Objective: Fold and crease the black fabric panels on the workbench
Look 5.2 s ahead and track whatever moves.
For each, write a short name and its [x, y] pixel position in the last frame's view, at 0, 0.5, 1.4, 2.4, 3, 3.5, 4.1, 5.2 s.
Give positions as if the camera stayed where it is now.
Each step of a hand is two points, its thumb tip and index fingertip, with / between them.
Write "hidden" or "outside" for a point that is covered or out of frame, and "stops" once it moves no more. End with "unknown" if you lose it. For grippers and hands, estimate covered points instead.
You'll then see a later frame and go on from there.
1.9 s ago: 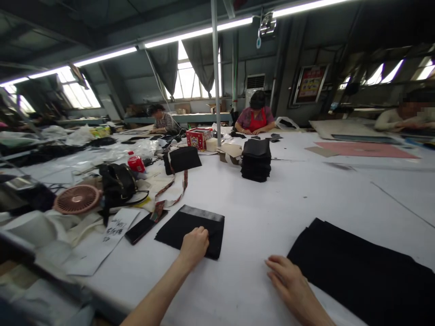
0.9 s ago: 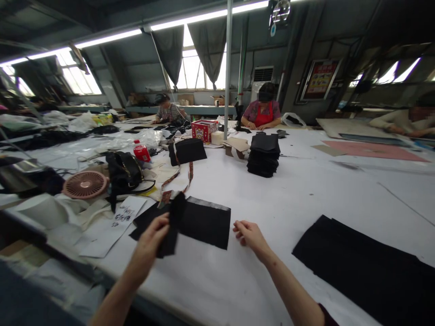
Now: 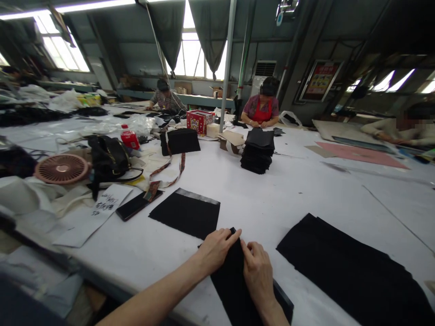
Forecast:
black fabric panel: [239, 281] [235, 276] [236, 275] [242, 286] [245, 296] [245, 298] [250, 301] [246, 294]
left hand: [228, 245]/[241, 232] [227, 242]/[237, 232] [229, 240]/[234, 229] [229, 247]/[239, 236] [231, 257]/[248, 245] [238, 264]/[254, 255] [248, 272]/[263, 265] [261, 296]/[284, 291]
right hand: [248, 253]/[241, 240] [247, 257]/[238, 241] [246, 255]/[237, 241] [254, 262]/[244, 247] [264, 274]/[253, 257] [271, 284]/[260, 265] [280, 298]/[268, 277] [295, 318]/[282, 296]

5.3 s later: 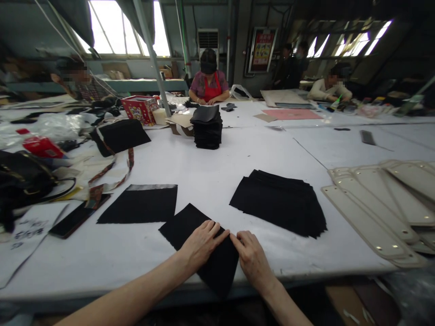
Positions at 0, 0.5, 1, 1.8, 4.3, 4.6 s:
black fabric panel: [202, 244] [203, 245] [204, 244] [203, 245] [263, 198] [263, 198]
black fabric panel: [141, 204] [141, 204] [141, 204] [141, 204] hidden [62, 247]
right hand: [238, 244]/[229, 235] [242, 248]/[234, 238] [246, 252]/[238, 240] [248, 257]/[237, 239] [166, 208]/[162, 206] [168, 202]/[169, 207]

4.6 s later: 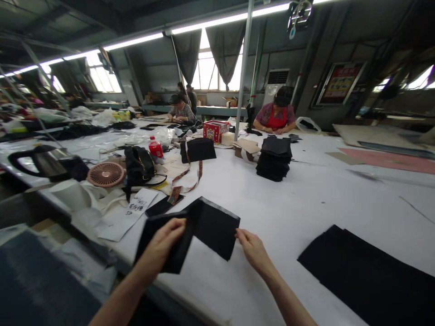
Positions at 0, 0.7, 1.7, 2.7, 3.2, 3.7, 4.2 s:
black fabric panel: [167, 237] [283, 321] [263, 300] [261, 292] [264, 295] [268, 304] [270, 304]
left hand: [183, 228]/[188, 227] [266, 296]/[275, 284] [257, 263]/[261, 249] [255, 262]/[258, 246] [256, 260]/[261, 249] [258, 261]/[263, 250] [255, 259]/[267, 249]
right hand: [239, 230]/[234, 234] [269, 265]/[267, 268] [267, 268]/[257, 252] [267, 268]/[258, 253] [268, 267]/[260, 252] [275, 272]/[265, 257] [277, 269]/[267, 255]

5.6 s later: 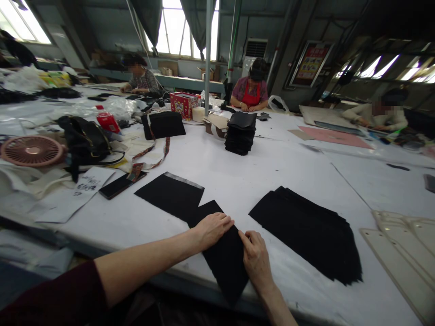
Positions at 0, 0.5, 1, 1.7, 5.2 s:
black fabric panel: [221, 248] [222, 247] [222, 247] [222, 247] [294, 218]
black fabric panel: [171, 195] [171, 195] [171, 195] [171, 195] [113, 192]
left hand: [225, 230]/[236, 224] [230, 239]/[245, 234] [235, 247]/[252, 241] [240, 253]/[259, 248] [121, 188]/[124, 186]
right hand: [247, 242]/[238, 231] [253, 249]/[243, 239] [259, 256]/[249, 245] [263, 268]/[255, 254] [201, 192]/[196, 199]

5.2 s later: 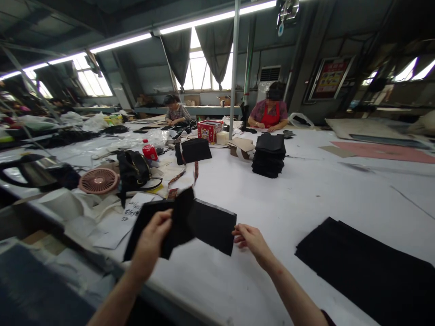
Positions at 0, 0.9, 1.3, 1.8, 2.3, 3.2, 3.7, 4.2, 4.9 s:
black fabric panel: [163, 226] [266, 293] [256, 288] [252, 278] [250, 273] [257, 283] [260, 291] [265, 294] [271, 302]
left hand: [172, 225]/[173, 221] [253, 273]/[256, 264] [252, 261]/[257, 248] [251, 258]/[255, 244] [251, 257]/[255, 242] [249, 251]/[255, 243] [250, 253]/[256, 243] [251, 255]/[261, 244] [258, 264]/[269, 253]
right hand: [239, 225]/[233, 232] [261, 253]/[260, 250] [263, 257]/[256, 246] [260, 259]/[252, 244] [260, 259]/[250, 245] [260, 253]/[254, 241] [267, 261]/[258, 248] [273, 266]/[263, 251] [285, 281]/[274, 263]

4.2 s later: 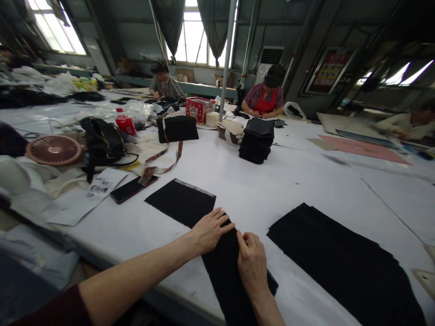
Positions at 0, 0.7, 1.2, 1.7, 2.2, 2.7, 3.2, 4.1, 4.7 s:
left hand: [224, 235]/[235, 225] [230, 243]/[242, 233] [234, 250]/[248, 241] [237, 256]/[254, 250] [242, 264]/[259, 258] [247, 271]/[265, 265] [251, 279]/[269, 271] [252, 285]/[273, 278] [238, 259]/[256, 255]
right hand: [245, 245]/[237, 232] [254, 259]/[245, 243] [260, 268]/[251, 252] [267, 276]/[256, 260] [272, 285]/[261, 267] [276, 291]/[265, 276] [281, 302]/[270, 283] [298, 319]/[284, 294] [287, 318]/[273, 283]

